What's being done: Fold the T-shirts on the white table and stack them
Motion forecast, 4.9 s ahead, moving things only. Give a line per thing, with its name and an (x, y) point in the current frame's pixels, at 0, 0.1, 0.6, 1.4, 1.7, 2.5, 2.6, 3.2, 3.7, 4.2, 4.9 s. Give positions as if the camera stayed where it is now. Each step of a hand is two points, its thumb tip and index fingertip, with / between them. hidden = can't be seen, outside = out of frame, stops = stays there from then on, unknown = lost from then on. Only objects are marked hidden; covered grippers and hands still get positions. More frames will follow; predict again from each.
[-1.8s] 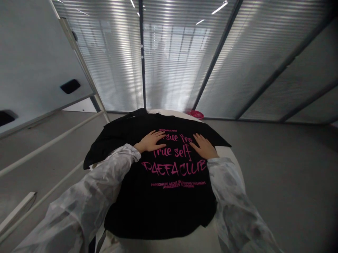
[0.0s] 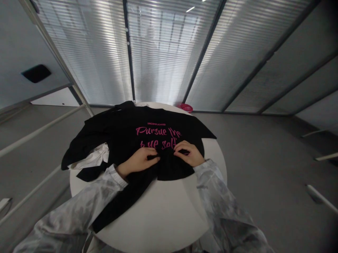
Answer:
black T-shirt with pink lettering: (160, 150) (160, 149) (159, 147) (159, 149) (159, 149) (157, 149) (157, 150) (159, 157) (160, 156) (160, 156) (163, 143)
left hand: (162, 160)/(156, 163) (159, 152)/(155, 159) (156, 146)/(156, 147) (155, 151)/(153, 149) (153, 163)/(156, 155) (129, 158)/(133, 154) (123, 161)/(130, 157) (127, 134)/(128, 129) (125, 117)/(118, 116) (124, 112)/(121, 113) (112, 81)/(112, 84)
right hand: (174, 154)/(176, 155) (176, 151)/(177, 152) (166, 171)/(165, 154) (188, 141)/(185, 138) (177, 152)/(178, 142) (202, 139)/(200, 136) (207, 142)/(203, 140) (197, 137)/(199, 135) (186, 124)/(191, 120) (183, 122)/(184, 121) (195, 93)/(196, 95)

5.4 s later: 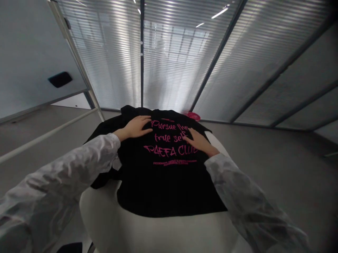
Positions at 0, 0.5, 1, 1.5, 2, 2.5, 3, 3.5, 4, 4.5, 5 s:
black T-shirt with pink lettering: (171, 148) (171, 151) stops
left hand: (151, 130)/(151, 121) (147, 182)/(161, 162) (124, 207)/(135, 189) (140, 155)/(141, 158) (133, 163)/(140, 159) (122, 209)/(129, 210) (110, 217)/(117, 210) (136, 180)/(136, 179) (130, 117)/(124, 118) (134, 109)/(130, 108) (154, 129)/(154, 122)
right hand: (184, 137)/(188, 128) (199, 165)/(203, 151) (184, 190)/(182, 173) (157, 179)/(154, 168) (160, 168)/(158, 161) (156, 212)/(151, 206) (186, 206)/(174, 204) (178, 195)/(170, 185) (164, 164)/(162, 151) stops

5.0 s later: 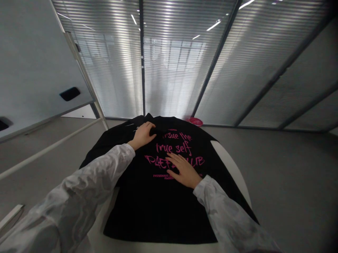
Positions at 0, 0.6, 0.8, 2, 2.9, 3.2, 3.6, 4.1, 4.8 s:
left hand: (155, 136)/(155, 129) (149, 138)/(148, 136) (149, 137)/(149, 137) (147, 144)/(141, 140) (149, 157)/(145, 152) (149, 155)/(143, 157) (154, 162)/(146, 162) (164, 168)/(158, 171) (164, 190)/(158, 185)
right hand: (168, 171)/(165, 159) (165, 129)/(166, 132) (164, 127)/(167, 126) (169, 121)/(173, 119) (171, 126)/(175, 120) (159, 133)/(160, 137) (153, 138)/(155, 141) (156, 137)/(158, 139) (169, 133)/(169, 132)

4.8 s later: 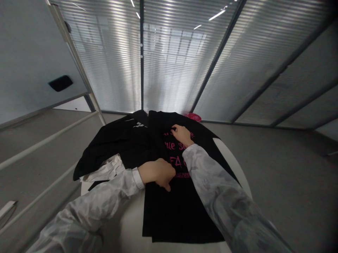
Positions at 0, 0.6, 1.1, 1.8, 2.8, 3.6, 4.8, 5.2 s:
black T-shirt with pink lettering: (175, 162) (178, 162) (177, 162) (174, 161) (177, 161) (181, 162) stops
left hand: (169, 192)/(163, 186) (172, 195)/(169, 188) (160, 140)/(157, 135) (154, 135)/(152, 129) (154, 135)/(153, 132) (156, 134)/(152, 137) stops
right hand: (172, 130)/(172, 128) (179, 127)/(183, 123) (172, 122)/(172, 118) unknown

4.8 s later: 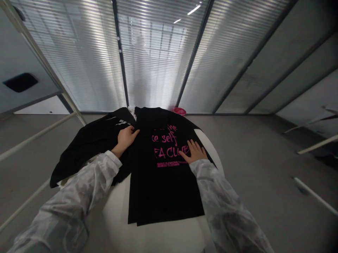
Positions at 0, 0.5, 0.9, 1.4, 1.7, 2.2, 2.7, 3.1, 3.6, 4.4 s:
left hand: (138, 130)/(135, 131) (139, 130)/(135, 131) (139, 130)/(135, 131) (139, 130)/(135, 130) (139, 130)/(135, 130) (138, 130)/(135, 130) (138, 130)/(135, 128) (147, 124)/(142, 124) (158, 129)/(152, 127) (170, 151)/(173, 144)
right hand: (181, 151)/(188, 141) (188, 146)/(194, 138) (196, 140)/(198, 137) (199, 135)/(200, 136) unknown

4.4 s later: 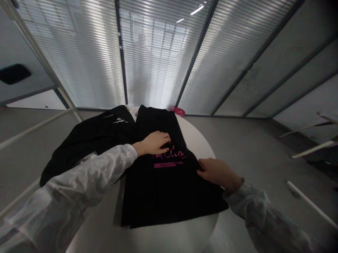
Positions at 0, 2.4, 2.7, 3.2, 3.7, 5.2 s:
left hand: (168, 152)/(171, 145) (154, 108)/(150, 108) (157, 117)/(153, 113) (161, 127)/(160, 120) (160, 128)/(158, 121) (133, 210)/(136, 211)
right hand: (197, 168)/(201, 169) (182, 178)/(177, 161) (184, 169)/(179, 159) (172, 119)/(175, 121) unknown

